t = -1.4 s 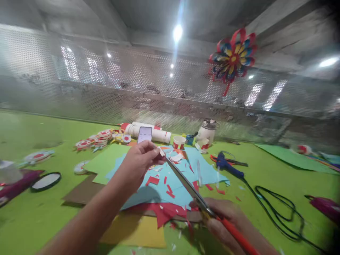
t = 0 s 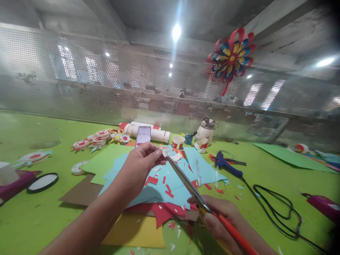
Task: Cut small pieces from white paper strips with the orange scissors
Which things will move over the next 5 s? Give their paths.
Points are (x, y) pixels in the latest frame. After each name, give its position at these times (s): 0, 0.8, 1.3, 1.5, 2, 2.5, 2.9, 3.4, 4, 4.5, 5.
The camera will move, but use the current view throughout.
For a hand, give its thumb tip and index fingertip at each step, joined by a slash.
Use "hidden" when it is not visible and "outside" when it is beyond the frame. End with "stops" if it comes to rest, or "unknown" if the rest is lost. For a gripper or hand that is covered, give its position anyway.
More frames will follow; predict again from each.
right hand: (204, 213)/(188, 209) (202, 214)/(189, 217) (202, 214)/(188, 209) (200, 214)/(188, 209) (200, 213)/(187, 208) (201, 214)/(186, 204) (202, 215)/(187, 206) (203, 215)/(187, 206) (202, 216)/(187, 206) (202, 215)/(187, 207) (201, 212)/(187, 212)

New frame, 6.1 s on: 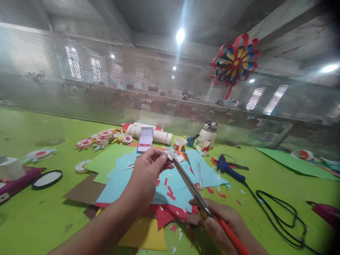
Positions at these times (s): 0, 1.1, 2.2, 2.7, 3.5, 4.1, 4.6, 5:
right hand: (204, 217)/(188, 209) (204, 215)/(187, 208) (207, 214)/(188, 210) (206, 214)/(189, 210) (206, 214)/(189, 211) (206, 213)/(190, 213) (205, 212)/(190, 216) (205, 214)/(190, 216)

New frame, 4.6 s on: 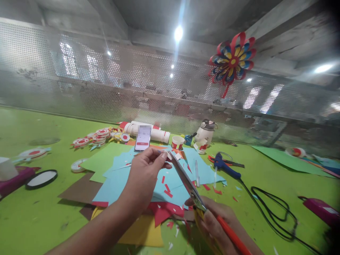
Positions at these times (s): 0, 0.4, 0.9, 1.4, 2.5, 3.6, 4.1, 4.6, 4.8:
orange-handled scissors: (201, 206) (201, 206) (201, 206) (201, 207) (202, 204) hidden (203, 211) (207, 202) (208, 199)
small white paper strip: (169, 156) (169, 156) (169, 157) (169, 157) (169, 157) (166, 154) (166, 154) (163, 152) (165, 156)
left hand: (169, 153)/(169, 158) (170, 153)/(168, 158) (170, 154)/(168, 158) (169, 154)/(167, 159) (170, 154)/(169, 159) (166, 152)/(164, 157) stops
right hand: (200, 208)/(187, 212) (201, 210)/(187, 213) (201, 210)/(186, 211) (204, 211)/(185, 209) (200, 205)/(193, 222) unknown

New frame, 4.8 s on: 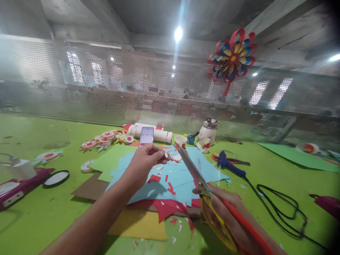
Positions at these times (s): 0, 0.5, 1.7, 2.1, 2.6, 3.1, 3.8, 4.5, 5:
orange-handled scissors: (208, 195) (207, 188) (212, 190) (210, 189) (208, 188) (208, 191) (210, 189) (208, 175) (196, 166)
small white paper strip: (166, 154) (171, 176) hidden hidden hidden hidden hidden hidden hidden
left hand: (167, 151)/(163, 154) (173, 173)/(172, 170) (165, 172)/(169, 170) (173, 172)/(173, 174) (167, 178)/(165, 180) (168, 183)/(167, 182) (164, 169)/(166, 172) (186, 182)/(185, 179) (183, 173)/(179, 167)
right hand: (208, 194)/(194, 195) (203, 185)/(198, 195) (205, 183)/(202, 198) (203, 183)/(208, 203) (203, 182)/(198, 192) (201, 185)/(201, 199) (202, 184)/(210, 201) (194, 180)/(192, 173) (186, 175)/(182, 164)

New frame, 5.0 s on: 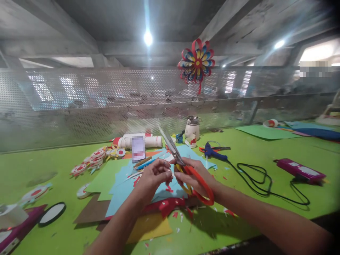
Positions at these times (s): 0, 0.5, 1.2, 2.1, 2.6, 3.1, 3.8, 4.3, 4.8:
orange-handled scissors: (182, 164) (189, 164) (192, 165) (184, 177) (183, 180) (183, 181) (183, 181) (182, 178) (181, 178)
small white paper strip: (172, 161) (175, 170) (176, 171) (156, 155) (154, 157) (153, 158) (153, 158) (154, 158) (160, 158)
left hand: (174, 173)/(170, 169) (177, 172)/(180, 174) (177, 172)/(181, 171) (155, 155)/(154, 154) (156, 156)/(154, 157) (156, 156)/(154, 159) (156, 157)/(155, 159) (156, 157)/(154, 159) (159, 158)/(159, 159)
right hand: (175, 174)/(171, 165) (180, 171)/(176, 161) (181, 171)/(177, 161) (178, 178)/(177, 185) (175, 185)/(174, 186) (175, 185)/(175, 186) (176, 186)/(178, 190) (177, 180)/(178, 189) (176, 181)/(172, 185)

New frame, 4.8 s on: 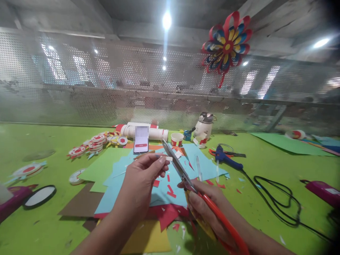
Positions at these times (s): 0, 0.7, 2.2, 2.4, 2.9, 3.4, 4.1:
small white paper strip: (168, 159) (181, 170) (168, 160) stops
left hand: (167, 159)/(167, 159) (185, 172)/(185, 173) (171, 162)/(167, 169) stops
right hand: (188, 194)/(179, 195) (192, 188)/(183, 197) (190, 201)/(178, 194) (190, 201)/(178, 193) (189, 200)/(179, 198) (189, 200)/(179, 199) (188, 199)/(182, 202)

